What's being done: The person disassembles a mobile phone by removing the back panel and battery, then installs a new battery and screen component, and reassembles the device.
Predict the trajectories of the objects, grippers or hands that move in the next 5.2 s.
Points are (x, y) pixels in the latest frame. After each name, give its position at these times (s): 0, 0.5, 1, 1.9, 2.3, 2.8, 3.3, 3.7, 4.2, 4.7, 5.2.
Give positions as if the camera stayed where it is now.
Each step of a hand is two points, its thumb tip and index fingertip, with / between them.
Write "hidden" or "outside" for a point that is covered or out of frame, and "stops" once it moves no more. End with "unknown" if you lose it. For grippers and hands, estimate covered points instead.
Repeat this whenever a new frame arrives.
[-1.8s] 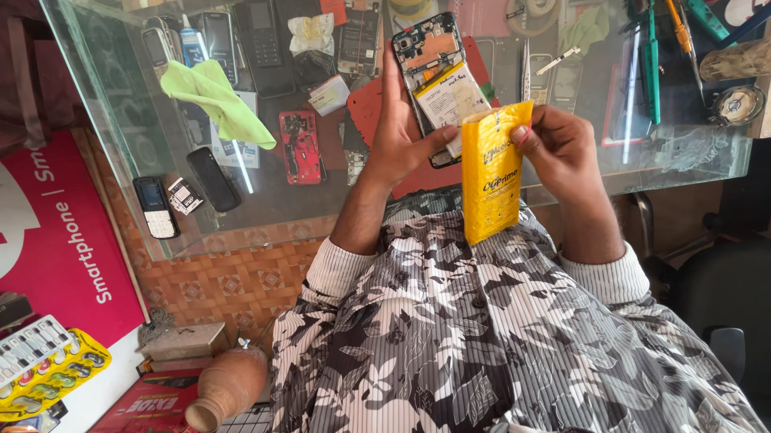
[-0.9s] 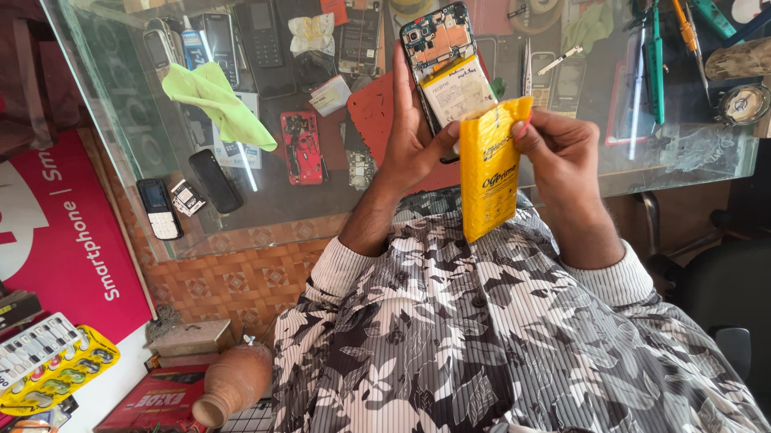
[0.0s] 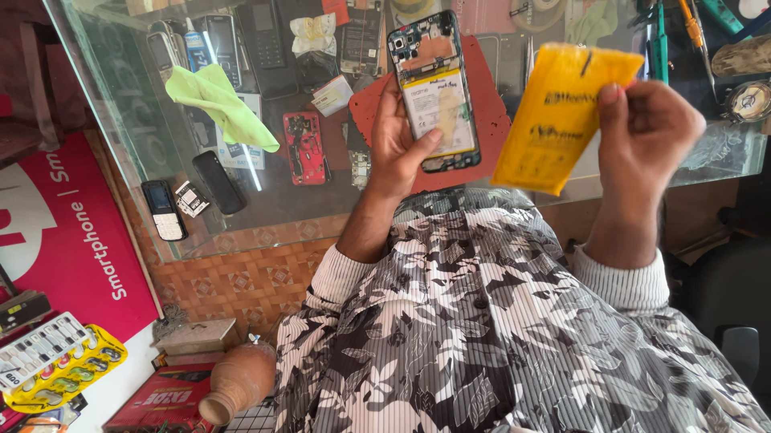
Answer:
opened black smartphone with yellow-edged battery: (435, 91) (415, 100) (450, 116) (439, 165) (460, 175) (462, 174) (476, 151) (421, 106) (427, 110) outside outside
yellow padded packet: (564, 118) (497, 115) (498, 107) (473, 161) (488, 175) (488, 176) (487, 129) (443, 88) (455, 99) (734, 186) outside
red rubber band: (529, 107) (537, 85) hidden hidden (498, 131) (498, 135) (493, 156) (423, 128) hidden hidden hidden
left hand: (441, 130)/(408, 64) (422, 119)/(401, 80) (443, 123)/(436, 94) (443, 143)/(424, 105) (468, 158)/(445, 105) (463, 142)/(456, 108) (489, 166)/(469, 127) (396, 82)/(375, 68) (398, 80)/(390, 59) (472, 120)/(501, 96) (457, 119)/(468, 112)
right hand: (604, 86)/(601, 96) (518, 96)/(535, 82) (510, 96)/(515, 94) (559, 72)/(577, 80) (474, 175)/(492, 123) (480, 141)/(486, 121) (467, 181)/(473, 136) (467, 179)/(481, 182) (484, 184)/(511, 137) (733, 248)/(767, 224) outside

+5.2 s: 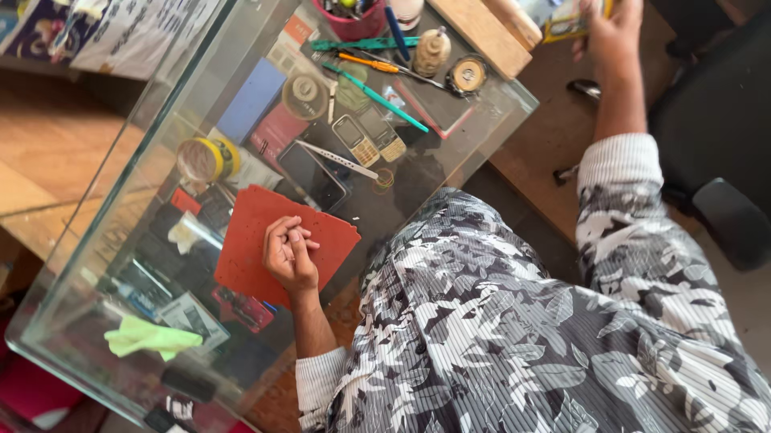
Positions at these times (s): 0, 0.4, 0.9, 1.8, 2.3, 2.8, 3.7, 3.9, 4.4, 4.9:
red work mat: (279, 241) (279, 241) (279, 241) (279, 241) (234, 269) (206, 282) (183, 311) (187, 306) (165, 301) (165, 301)
pink-edged smartphone with open back: (311, 176) (311, 176) (311, 176) (311, 176) (311, 176) (311, 176) (329, 167) (373, 160) (487, 198) (252, 264)
left hand: (294, 230)/(299, 218) (299, 235)/(304, 227) (281, 241)/(286, 233) (272, 228)/(285, 216) (340, 244)/(311, 222) (324, 253)/(293, 232) (319, 257)/(296, 243) (319, 254)/(299, 239) (365, 260)/(343, 226) (252, 271)/(253, 241)
right hand: (588, 2)/outside outside (426, 76)/(433, 64) (326, 249)/(331, 235) (449, 250)/(459, 238) (324, 188)/(279, 157) (324, 162)/(326, 145) (363, 134)/(361, 125) (456, 186)/(455, 167) (430, 239)/(427, 236)

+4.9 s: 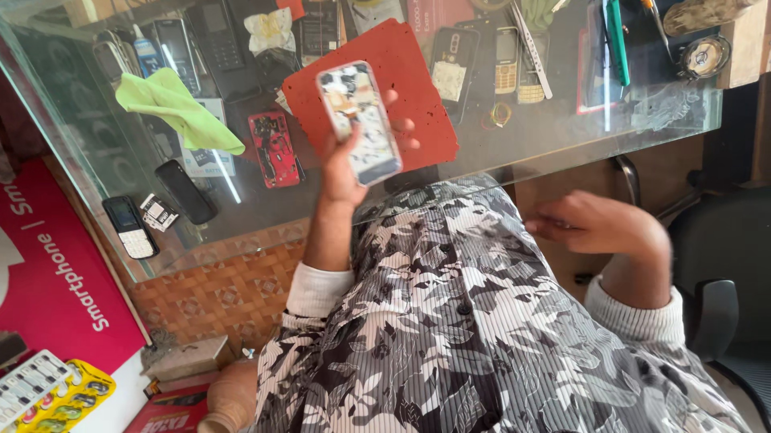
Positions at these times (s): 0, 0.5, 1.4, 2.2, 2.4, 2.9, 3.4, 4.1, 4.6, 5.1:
pink-edged smartphone with open back: (359, 123) (320, 107) (294, 103) (325, 114) (318, 110) (327, 115) (342, 113) (336, 112) (352, 110) (433, 120)
white Nokia battery: (448, 81) (448, 81) (535, 205) (406, 110) (412, 111) (463, 100) (477, 127) (487, 125) (513, 105) (550, 71)
left hand: (360, 129)/(375, 101) (330, 112)/(338, 86) (305, 103)/(300, 84) (299, 117)/(349, 83) (291, 113)/(339, 74) (299, 117)/(337, 74) (305, 118)/(345, 77) (307, 115)/(346, 82) (314, 114)/(357, 77) (343, 124)/(375, 81)
right hand: (533, 226)/(526, 220) (443, 106)/(450, 67) (537, 208)/(532, 197) (442, 118)/(458, 74) (416, 142)/(436, 88) (471, 101)/(458, 87) (472, 130)/(463, 119) (500, 121)/(476, 103) (511, 107)/(503, 86) (534, 70)/(537, 67)

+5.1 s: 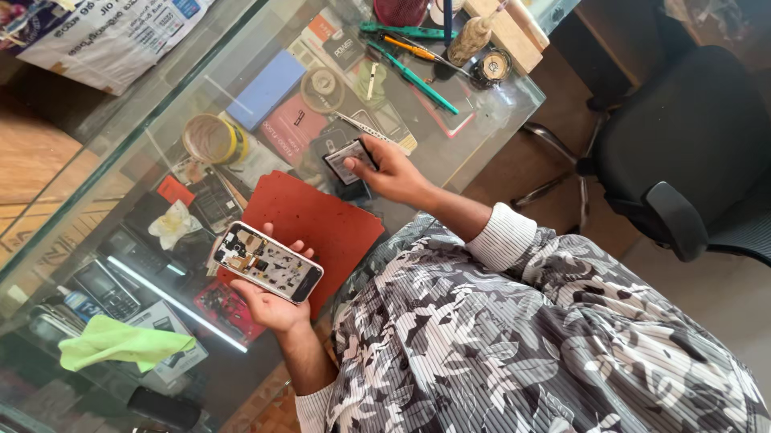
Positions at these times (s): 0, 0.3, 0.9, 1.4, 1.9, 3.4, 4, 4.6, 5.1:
pink-edged smartphone with open back: (267, 262) (263, 268) (246, 292) (252, 302) (257, 307) (245, 307) (249, 310) (250, 311) (254, 289)
white Nokia battery: (351, 162) (344, 149) (234, 216) stops
left hand: (229, 287)/(240, 236) (258, 274)/(254, 251) (248, 309)/(234, 269) (262, 323)/(232, 288) (257, 333)/(238, 290) (184, 392)/(222, 284) (187, 396)/(226, 279) (190, 389)/(230, 284) (214, 350)/(230, 273)
right hand: (346, 163)/(349, 157) (349, 143)/(355, 138) (311, 167)/(305, 143) (300, 212)/(302, 195) (300, 206)/(308, 190) (301, 202)/(312, 186) (306, 206)/(314, 194) (307, 205)/(316, 192) (302, 196)/(305, 187)

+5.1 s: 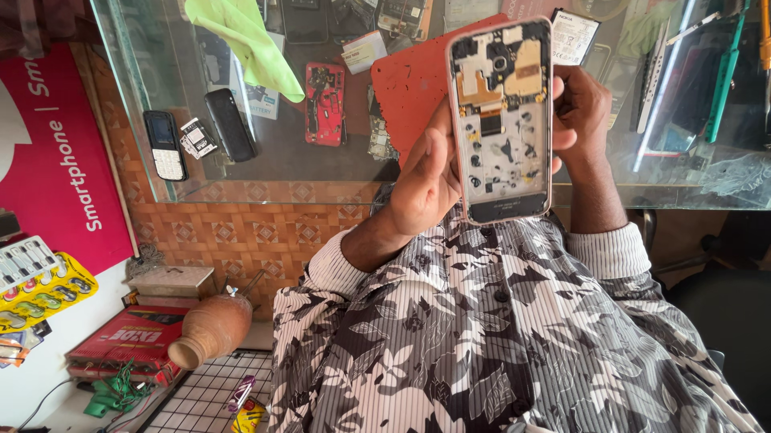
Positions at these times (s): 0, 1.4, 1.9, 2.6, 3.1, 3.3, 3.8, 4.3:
pink-edged smartphone with open back: (502, 121) (512, 119) (520, 127) (502, 121) (486, 134) (490, 137) (495, 145) (505, 147)
left hand: (428, 135)/(484, 84) (429, 131)/(478, 86) (449, 138)/(486, 97) (447, 129)/(514, 97) (508, 146)/(486, 94) (510, 151)/(491, 105) (511, 163)/(495, 105) (520, 171)/(503, 122)

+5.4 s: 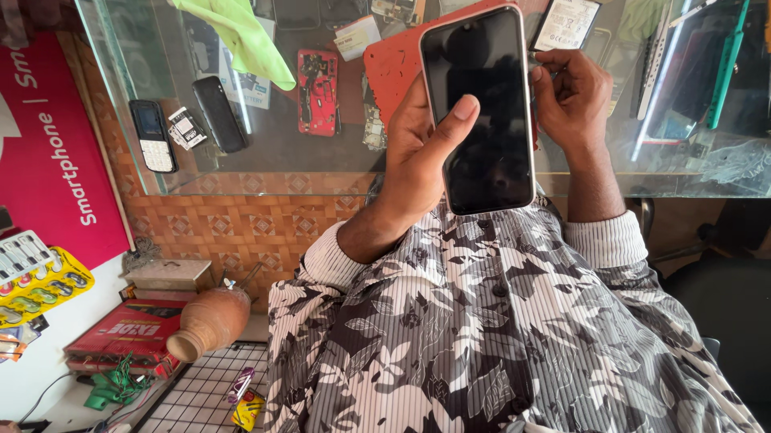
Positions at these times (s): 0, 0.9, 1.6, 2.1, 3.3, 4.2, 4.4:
pink-edged smartphone with open back: (479, 111) (491, 121) (491, 105) (490, 104) (494, 147) (536, 152) (515, 158)
left hand: (465, 107)/(469, 77) (473, 113)/(483, 88) (477, 115)/(471, 73) (479, 123)/(474, 91) (406, 161)/(519, 98) (469, 109)/(520, 95) (487, 157)/(512, 124)
right hand: (537, 66)/(543, 61) (543, 62)/(545, 59) (555, 194)/(555, 164) (557, 179)/(557, 169) (514, 191)/(522, 174) (539, 200)/(556, 183) (511, 211)/(523, 184)

